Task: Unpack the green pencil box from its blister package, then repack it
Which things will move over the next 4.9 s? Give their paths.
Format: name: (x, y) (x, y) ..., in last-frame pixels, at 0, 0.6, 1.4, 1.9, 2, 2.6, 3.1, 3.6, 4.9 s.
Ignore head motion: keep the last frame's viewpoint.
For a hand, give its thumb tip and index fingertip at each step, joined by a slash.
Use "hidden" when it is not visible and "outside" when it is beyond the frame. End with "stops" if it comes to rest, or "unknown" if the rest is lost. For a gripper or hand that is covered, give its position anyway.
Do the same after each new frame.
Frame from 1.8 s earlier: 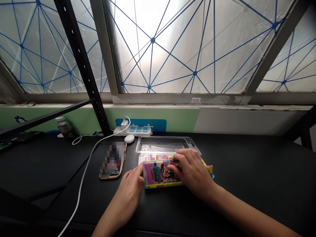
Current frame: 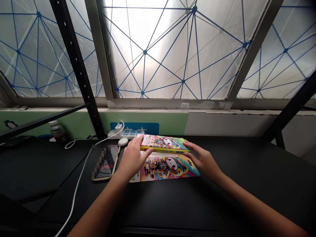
green pencil box with cartoon lids: (164, 144) (157, 145) (154, 143) (154, 143) (154, 143) (153, 145) (153, 151) (155, 152) (164, 152)
clear plastic blister shell: (160, 152) (160, 152) (160, 152) (155, 146) (154, 144) (154, 147) (155, 154) (156, 155) (167, 154)
colorful printed backing card: (164, 167) (164, 167) (163, 160) (168, 162) (168, 161) (185, 161) (196, 154) (203, 155) (200, 155)
left hand: (152, 148)/(144, 136) (147, 146)/(141, 139) (160, 149)/(156, 141) unknown
right hand: (186, 152)/(183, 144) (176, 151)/(174, 148) (170, 189)/(159, 164) (167, 169)/(167, 160) (167, 167)/(169, 162) (182, 154)/(190, 158) (183, 150)/(186, 153) (189, 151)/(195, 153) (189, 149)/(193, 151)

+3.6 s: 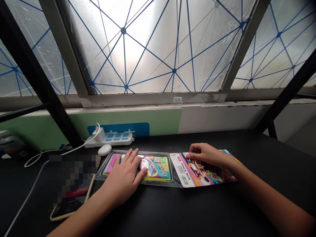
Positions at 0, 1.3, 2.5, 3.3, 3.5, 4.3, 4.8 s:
green pencil box with cartoon lids: (141, 167) (154, 169) hidden (154, 165) (151, 166) (153, 166) (153, 164)
clear plastic blister shell: (144, 169) (159, 170) hidden (158, 167) (156, 169) (157, 165) (156, 163)
colorful printed backing card: (207, 168) (204, 167) (168, 172) (159, 177) (157, 181) (157, 151) (157, 148)
left hand: (145, 169)/(142, 162) (131, 148)/(135, 147) (147, 171)/(147, 159) (146, 174)/(147, 172) (155, 183)/(149, 171) (147, 176)/(152, 153) (152, 175)/(148, 147)
right hand: (185, 156)/(192, 157) (185, 154)/(189, 155) (169, 156)/(170, 157) (167, 173)/(163, 175) (165, 180)/(160, 179) (168, 169)/(166, 151) (167, 161)/(167, 147)

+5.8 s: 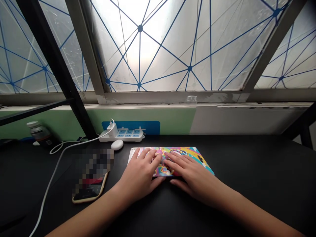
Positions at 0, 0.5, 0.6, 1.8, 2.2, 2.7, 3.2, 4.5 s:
green pencil box with cartoon lids: hidden hidden hidden (158, 160) (155, 158) (154, 154) (156, 154) (158, 155)
clear plastic blister shell: hidden hidden hidden (161, 161) (158, 159) (155, 156) (158, 157) (155, 159)
colorful printed backing card: (169, 161) (172, 162) (180, 163) (210, 161) (216, 161) (195, 216) (157, 200) (156, 200)
left hand: (162, 176)/(162, 157) (166, 179)/(155, 150) (166, 179)/(155, 151) (163, 174)/(155, 151) (149, 162)/(144, 151) (148, 157)/(145, 148) (150, 159)/(148, 148) (150, 158)/(147, 146)
right hand: (172, 180)/(163, 163) (180, 187)/(169, 163) (190, 182)/(179, 166) (177, 179)/(170, 153) (195, 166)/(175, 151) (171, 208)/(151, 194) (129, 216)/(123, 189) (168, 158)/(170, 148)

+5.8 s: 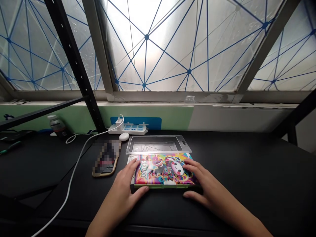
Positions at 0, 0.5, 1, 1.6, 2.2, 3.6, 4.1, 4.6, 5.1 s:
green pencil box with cartoon lids: (164, 171) (170, 176) (169, 174) (170, 171) (170, 173) (169, 172) (169, 174) (167, 170) (160, 139)
left hand: (142, 185)/(140, 162) (142, 189)/(135, 155) (143, 189)/(133, 155) (144, 182)/(142, 168) (144, 184)/(137, 160) (141, 178)/(138, 161) (138, 177)/(136, 160) (141, 178)/(133, 156) (146, 144)/(134, 130)
right hand: (186, 190)/(183, 168) (190, 163)/(187, 160) (196, 157)/(194, 161) (197, 171)/(194, 168) (194, 162)/(194, 162) (204, 188)/(199, 182) (201, 198)/(191, 163) (195, 183)/(192, 159) (181, 149)/(180, 137)

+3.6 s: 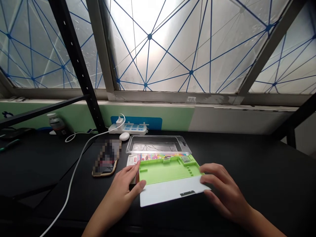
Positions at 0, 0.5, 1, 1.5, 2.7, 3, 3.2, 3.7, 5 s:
green pencil box with cartoon lids: (170, 174) (171, 176) (169, 171) (162, 140) (156, 141) (156, 141) (156, 141) (156, 141) (158, 150)
clear plastic blister shell: (158, 144) (158, 144) (158, 144) (158, 144) (158, 144) (158, 144) (156, 142) (157, 142) (159, 152)
colorful printed backing card: (159, 158) (159, 158) (159, 158) (159, 158) (164, 165) (164, 163) (165, 164) (166, 181) (216, 157)
left hand: (142, 179)/(139, 162) (139, 178)/(137, 161) (142, 179)/(133, 156) (147, 145)/(136, 131) (164, 144)/(155, 137) (162, 147)/(153, 136) (158, 146)/(151, 137) (157, 145)/(151, 137) (160, 152)/(160, 145)
right hand: (206, 190)/(201, 184) (202, 199)/(192, 164) (196, 184)/(193, 161) (182, 150)/(181, 138) (171, 171)/(167, 168) (163, 191)/(155, 162) (163, 191)/(156, 166) (167, 165)/(172, 165) (194, 147)/(197, 148)

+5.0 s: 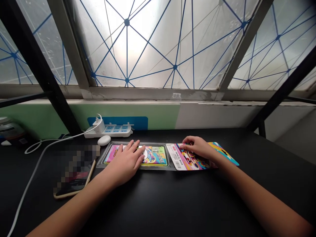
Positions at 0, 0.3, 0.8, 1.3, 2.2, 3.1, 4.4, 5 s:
green pencil box with cartoon lids: (138, 155) (139, 155) (144, 157) (144, 163) hidden (144, 153) stops
clear plastic blister shell: (141, 157) (142, 157) (147, 158) (148, 163) hidden (150, 152) (147, 157) (148, 153)
colorful printed backing card: (201, 156) (202, 155) (199, 159) (191, 162) (155, 159) (153, 160) (151, 168) (150, 141)
left hand: (143, 156)/(145, 147) (143, 156)/(145, 147) (145, 156)/(146, 148) (150, 154)/(152, 147) (129, 136)/(134, 134) (145, 153)/(142, 147) (143, 167)/(145, 145) (148, 164)/(144, 136)
right hand: (180, 145)/(183, 147) (181, 144)/(185, 144) (179, 145)/(184, 145) (171, 148)/(176, 149) (135, 155)/(136, 147) (163, 148)/(172, 145) (158, 164)/(157, 146) (160, 166)/(160, 143)

